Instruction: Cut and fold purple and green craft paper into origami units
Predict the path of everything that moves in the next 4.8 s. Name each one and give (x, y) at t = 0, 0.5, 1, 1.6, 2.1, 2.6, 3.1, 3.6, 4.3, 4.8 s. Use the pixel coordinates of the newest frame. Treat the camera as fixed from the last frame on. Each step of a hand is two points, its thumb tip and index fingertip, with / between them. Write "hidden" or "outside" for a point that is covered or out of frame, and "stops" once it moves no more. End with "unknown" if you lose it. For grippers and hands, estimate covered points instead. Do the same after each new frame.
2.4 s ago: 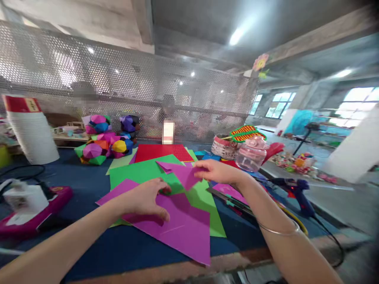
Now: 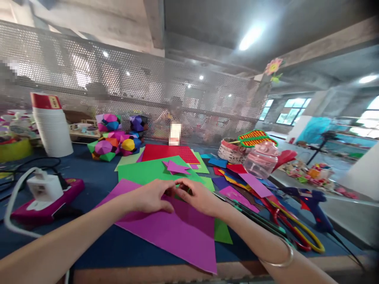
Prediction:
large purple paper sheet: (169, 225) (178, 166) (162, 165) (156, 158) (158, 152) (146, 146) (161, 154) (160, 149) (166, 150) (161, 148)
left hand: (172, 209)/(179, 200) (171, 168)/(152, 186) (169, 166)/(167, 162) (166, 167)/(166, 163) (172, 168)/(169, 162) (181, 183)/(177, 171) (179, 181)/(175, 168) (180, 183)/(178, 171) (179, 179)/(180, 174) (180, 179)/(178, 171)
right hand: (173, 190)/(171, 188) (190, 172)/(188, 174) (193, 173)/(190, 163) (192, 184)/(182, 177) (184, 183)/(187, 163) (182, 183)/(187, 179) (188, 176)/(197, 187) (190, 174)/(198, 187) (192, 172)/(196, 185) (190, 173)/(195, 185)

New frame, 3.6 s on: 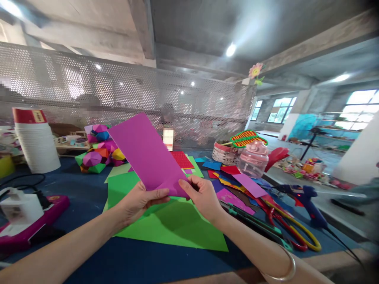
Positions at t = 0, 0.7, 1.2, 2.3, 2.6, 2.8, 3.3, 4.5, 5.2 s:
large purple paper sheet: (148, 156) (155, 158) (149, 156) (149, 154) (157, 155) (157, 155) (161, 155) (124, 183) (127, 184)
left hand: (170, 190)/(169, 177) (168, 186)/(170, 181) (169, 186)/(168, 177) (169, 185)/(170, 181) (167, 182)/(171, 180) (166, 179)/(170, 180) (163, 173)/(171, 181) (160, 181)/(159, 187) (159, 179)/(158, 186)
right hand: (180, 180)/(190, 193) (182, 178)/(188, 191) (180, 179)/(186, 191) (180, 179)/(187, 191) (182, 176)/(187, 188) (182, 176)/(187, 187) (184, 175)/(186, 185) (171, 193)/(176, 197) (172, 191)/(178, 197)

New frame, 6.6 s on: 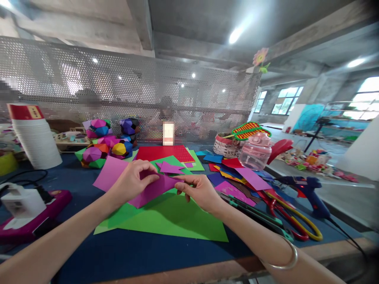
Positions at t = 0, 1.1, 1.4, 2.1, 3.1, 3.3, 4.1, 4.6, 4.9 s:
large purple paper sheet: (130, 181) (123, 175) (124, 176) (125, 177) (125, 178) (124, 180) (133, 191) (139, 193) (139, 192)
left hand: (159, 174)/(156, 177) (158, 173)/(155, 176) (157, 173)/(155, 177) (157, 174)/(155, 178) (158, 177)/(155, 183) (159, 179)/(156, 184) (165, 196)/(164, 197) (157, 212)/(170, 212) (153, 213)/(171, 209)
right hand: (173, 184)/(168, 180) (175, 181)/(170, 180) (174, 182)/(170, 181) (174, 182)/(171, 183) (168, 188)/(170, 190) (168, 191)/(173, 194) (170, 199)/(174, 204) (174, 204)/(177, 208) (182, 200)/(181, 199)

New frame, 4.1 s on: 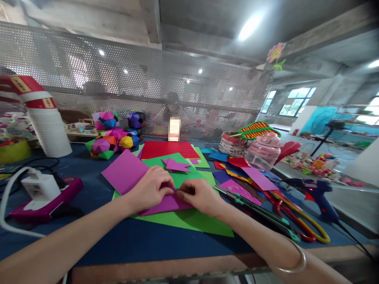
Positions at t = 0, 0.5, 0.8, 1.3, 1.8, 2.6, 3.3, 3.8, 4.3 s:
large purple paper sheet: (141, 183) (147, 185) (148, 184) (148, 180) (148, 180) (150, 185) (152, 188) (154, 190) (155, 189)
left hand: (172, 191)/(171, 192) (165, 205)/(177, 206) (161, 206)/(178, 203) (155, 208)/(178, 203) (168, 212)/(178, 205) (169, 237)/(180, 215) (150, 238)/(161, 214) (138, 239)/(154, 213) (137, 223)/(148, 216)
right hand: (177, 194)/(181, 199) (181, 199)/(183, 202) (188, 196)/(187, 194) (193, 210)/(180, 210) (186, 214)/(180, 218) (186, 219)/(179, 222) (200, 218)/(187, 218) (202, 218)/(196, 220) (203, 223)/(201, 226)

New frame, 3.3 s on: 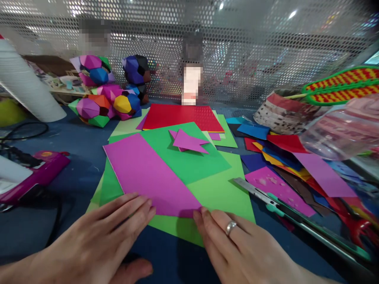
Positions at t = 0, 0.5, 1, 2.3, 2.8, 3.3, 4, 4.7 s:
large purple paper sheet: (147, 178) (150, 180) (150, 180) (124, 174) stops
red and yellow scissors: (354, 221) (354, 221) (354, 221) (354, 221) (299, 215) (204, 188) (208, 187) (243, 181)
left hand: (140, 246)/(156, 216) (125, 241)/(147, 213) (120, 228)/(138, 218) (167, 198)/(193, 199) (162, 200)/(189, 203) (158, 209)/(178, 195) (152, 194)/(173, 190) (157, 194)/(183, 184)
right hand: (214, 238)/(194, 225) (217, 238)/(206, 229) (219, 245)/(213, 240) unknown

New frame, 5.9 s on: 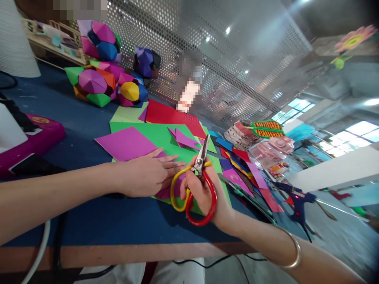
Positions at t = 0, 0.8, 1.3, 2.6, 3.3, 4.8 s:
large purple paper sheet: (142, 156) (142, 157) (149, 160) (147, 161) (147, 161) (155, 161)
red and yellow scissors: (195, 181) (182, 180) (215, 181) (230, 168) stops
green and black utility knife: (252, 202) (252, 202) (252, 202) (242, 193) (254, 184) (259, 193)
left hand: (162, 181)/(181, 178) (158, 166)/(182, 159) (147, 175)/(183, 161) (149, 171)/(181, 160) (149, 171)/(179, 162) (158, 166)/(183, 157)
right hand: (185, 170)/(191, 171) (169, 169)/(173, 165) (203, 168)/(208, 168) (248, 202)/(245, 188) (256, 186)/(253, 176) (178, 188)/(184, 172)

